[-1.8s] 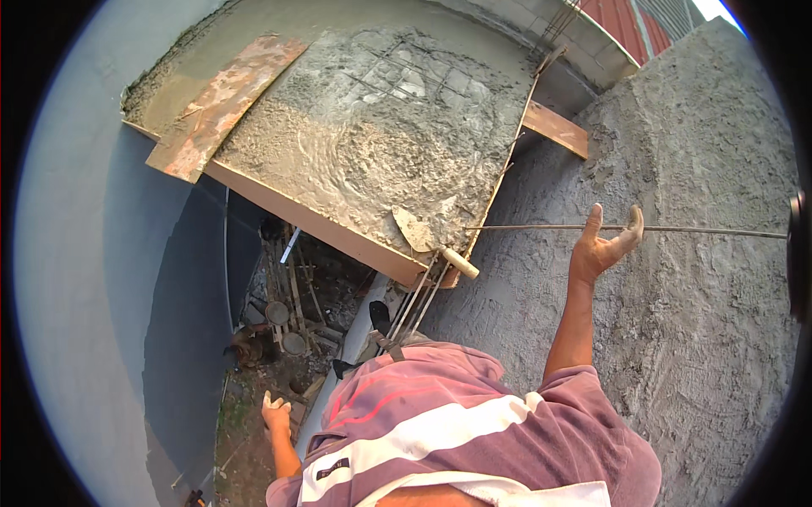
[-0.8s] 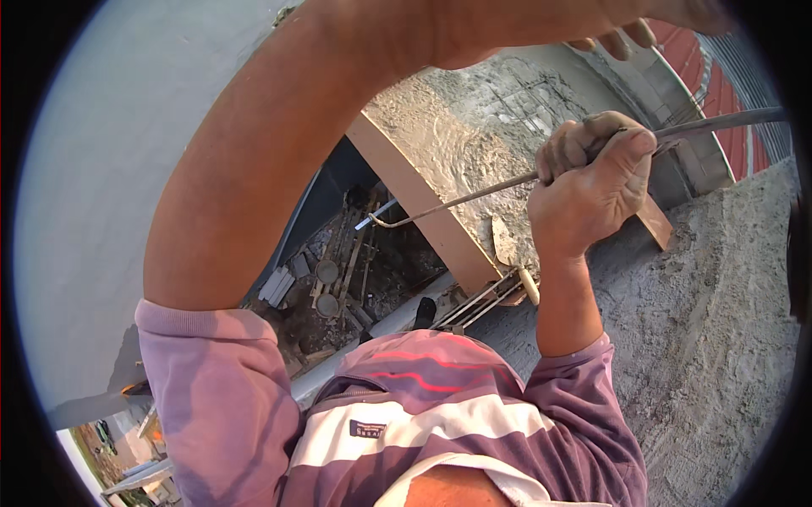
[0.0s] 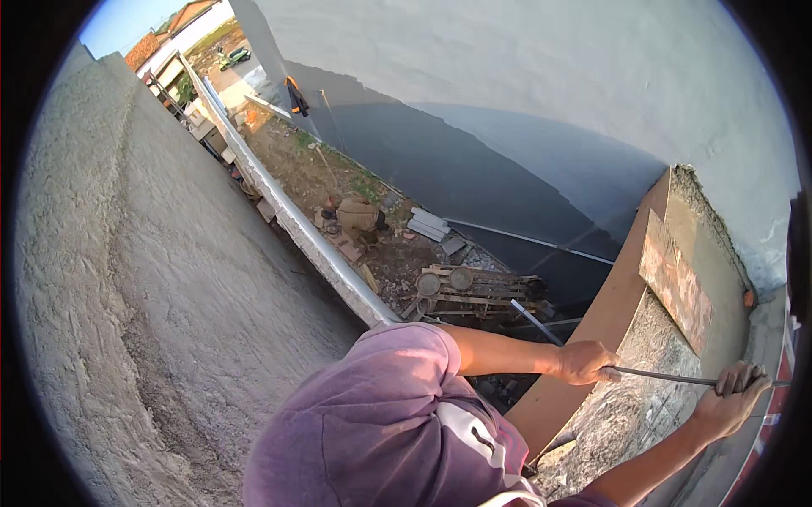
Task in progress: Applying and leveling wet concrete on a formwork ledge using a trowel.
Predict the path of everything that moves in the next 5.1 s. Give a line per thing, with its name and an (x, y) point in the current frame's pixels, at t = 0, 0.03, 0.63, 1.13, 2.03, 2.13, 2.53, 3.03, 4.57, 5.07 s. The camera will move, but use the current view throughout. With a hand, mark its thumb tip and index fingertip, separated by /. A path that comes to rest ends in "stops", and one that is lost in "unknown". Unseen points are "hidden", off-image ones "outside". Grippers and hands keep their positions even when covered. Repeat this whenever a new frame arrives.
long hooked steel rod: (641, 373) (641, 369) (616, 387) (585, 425) (500, 335) (495, 327) (475, 317) (468, 313) (615, 288) (652, 367)
orange bucket with wire handle: (429, 285) (429, 285) (429, 285) (429, 285) (429, 285) (429, 285) (429, 285) (429, 285) (570, 336) (564, 354)
left hand: (610, 380)/(601, 369) (616, 379)/(606, 367) (583, 391)/(579, 381) (541, 407)/(543, 401) (504, 358)/(501, 356) (500, 352)/(497, 349) (477, 336)/(473, 334) (468, 327)/(464, 325) (583, 84)/(614, 137) (622, 375)/(601, 377)
right hand: (768, 374)/(755, 363) (765, 370)/(751, 361) (719, 418)/(714, 411) (649, 444)/(656, 447) (531, 377)/(528, 381) (524, 364)/(521, 369) (494, 340)/(491, 346) (482, 336)/(481, 339) (602, 298)/(581, 314) (741, 392)/(715, 355)

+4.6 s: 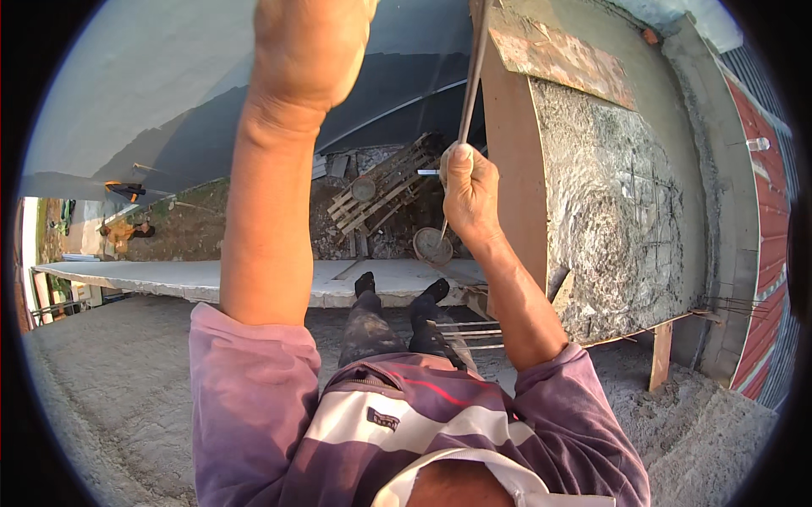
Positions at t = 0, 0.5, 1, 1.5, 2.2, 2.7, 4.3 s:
long hooked steel rod: (466, 120) (585, 186) (567, 154) (754, 287) (697, 374) (662, 409) (660, 402)
orange bucket with wire handle: (433, 246) (430, 235) (419, 236) (453, 251) (469, 226) (473, 239) (602, 246)
left hand: outside (559, 221)/(535, 231) (649, 11)/(608, 55) (469, 269)/(457, 268) (573, 281)/(560, 277) (570, 283)/(556, 283) (577, 242)/(580, 221)
right hand: (455, 146)/(450, 177) (758, 185)/(688, 135) (526, 184)/(496, 207) unknown

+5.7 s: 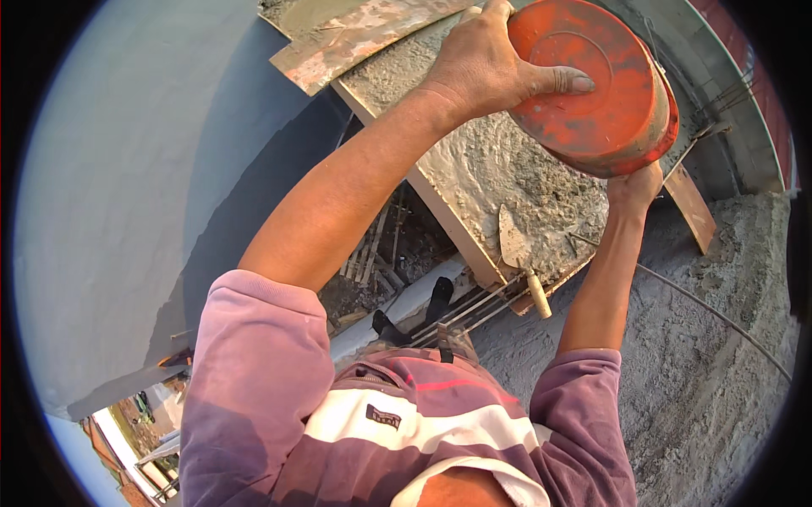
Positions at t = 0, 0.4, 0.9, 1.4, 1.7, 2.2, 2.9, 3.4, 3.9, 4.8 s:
long hooked steel rod: (685, 294) (685, 294) (685, 294) (724, 308) (733, 285) (533, 236) (420, 164) (391, 246) (405, 269) (342, 260)
orange bucket with wire handle: (594, 86) (303, 233) (293, 294) stops
left hand: (573, 54)/(519, 35) (242, 256)/(248, 246) (274, 394)/(274, 397) (286, 263)/(281, 248) (297, 266)/(295, 254) (200, 164)/(278, 72) (382, 247)/(378, 233) (386, 270)/(377, 263) (386, 284)/(384, 279) (347, 319)/(333, 307)
right hand: (643, 140)/(637, 124) (394, 206)/(398, 186) (711, 337)/(717, 377) (765, 321)/(758, 298) unknown

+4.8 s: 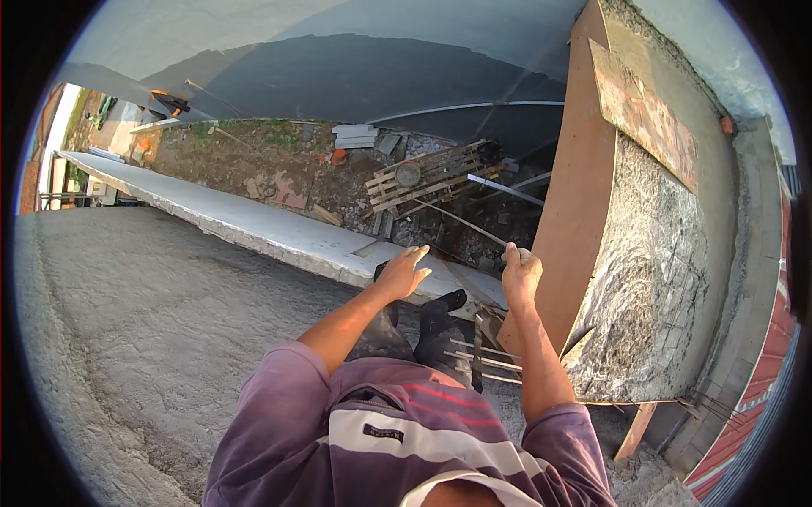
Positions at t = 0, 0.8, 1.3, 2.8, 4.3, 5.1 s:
long hooked steel rod: (480, 229) (451, 206) (448, 190) (707, 334) (665, 296) (663, 470)
orange bucket with wire handle: (407, 175) (407, 175) (407, 175) (539, 349) (564, 403) (511, 316)
left hand: (426, 272)/(423, 247) (326, 321)/(321, 316) (347, 310)/(343, 302) (726, 386)/(679, 369) (507, 278)/(518, 250) (523, 315)/(520, 307)
right hand: (512, 244)/(509, 261) (475, 214)/(476, 226) (496, 185)/(495, 161) (582, 318)/(585, 286) (663, 358)/(616, 361) (686, 496)/(670, 479)

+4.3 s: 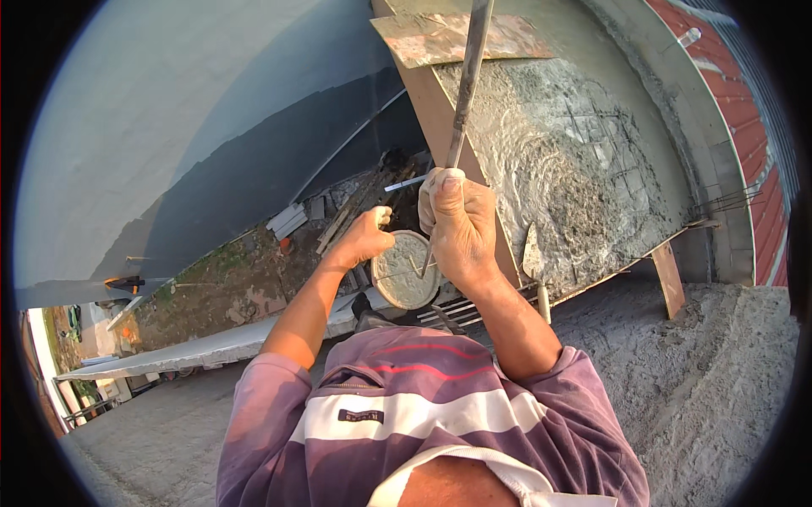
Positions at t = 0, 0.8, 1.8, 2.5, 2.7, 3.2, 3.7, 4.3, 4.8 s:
long hooked steel rod: (457, 139) (671, 287) (662, 361) (683, 398) (686, 394) (658, 365) stops
orange bucket with wire handle: (406, 269) (419, 258) (400, 246) (412, 244) (420, 247) (419, 251) (470, 229) (610, 189) (637, 198)
left hand: (399, 233)/(402, 208) (440, 253)/(436, 249) (416, 230)/(409, 236) (434, 231)/(431, 235) (439, 241)/(434, 240) (396, 243)/(393, 238) (433, 207)/(444, 198) (625, 179)/(600, 152) (669, 195)/(653, 156)
right hand: (458, 175)/(447, 214) (725, 290)/(686, 289) (682, 367)/(661, 357) (663, 372)/(663, 370) (655, 347)/(669, 359) (416, 253)/(423, 258) (616, 179)/(594, 181) (644, 223)/(640, 231) (664, 239)/(659, 244)

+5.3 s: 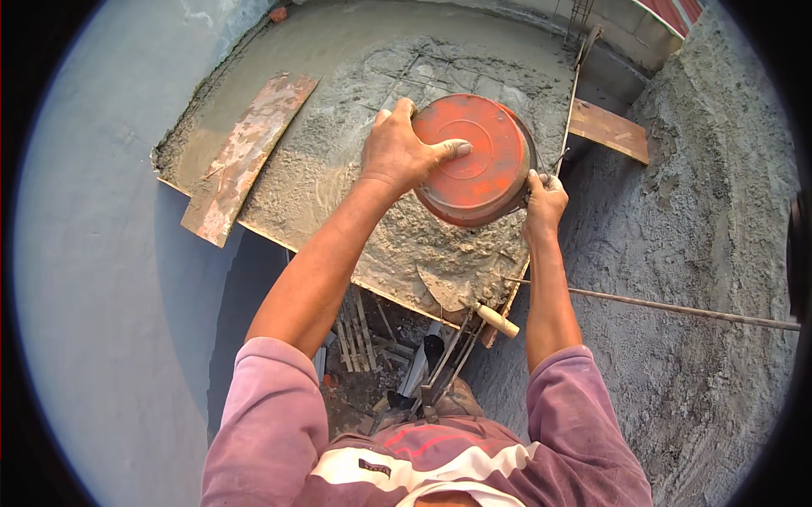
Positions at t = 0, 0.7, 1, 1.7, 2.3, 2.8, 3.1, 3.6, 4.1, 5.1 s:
orange bucket with wire handle: (469, 160) (611, 144) (494, 171) (314, 387) stops
trowel with wooden handle: (462, 298) (462, 298) (462, 298) (462, 298) (462, 294) (466, 293) (511, 215) (467, 229) (485, 284) (526, 361)
left hand: (478, 151)/(417, 113) (587, 158)/(568, 73) (415, 202)/(393, 162) (292, 425)/(295, 405) (327, 412)/(322, 405) (394, 327)/(381, 308) (376, 357)/(368, 342) (344, 393)/(338, 382) (330, 405)/(326, 397) (461, 363)/(466, 353)
right hand: (537, 165)/(539, 174) (630, 182)/(622, 163) (577, 181)/(568, 187) (263, 392)/(267, 387) (488, 318)/(501, 302) (494, 318)/(497, 316) (516, 262)/(527, 251) (464, 249)/(472, 239) (494, 308)/(501, 293) (559, 401)/(565, 389)

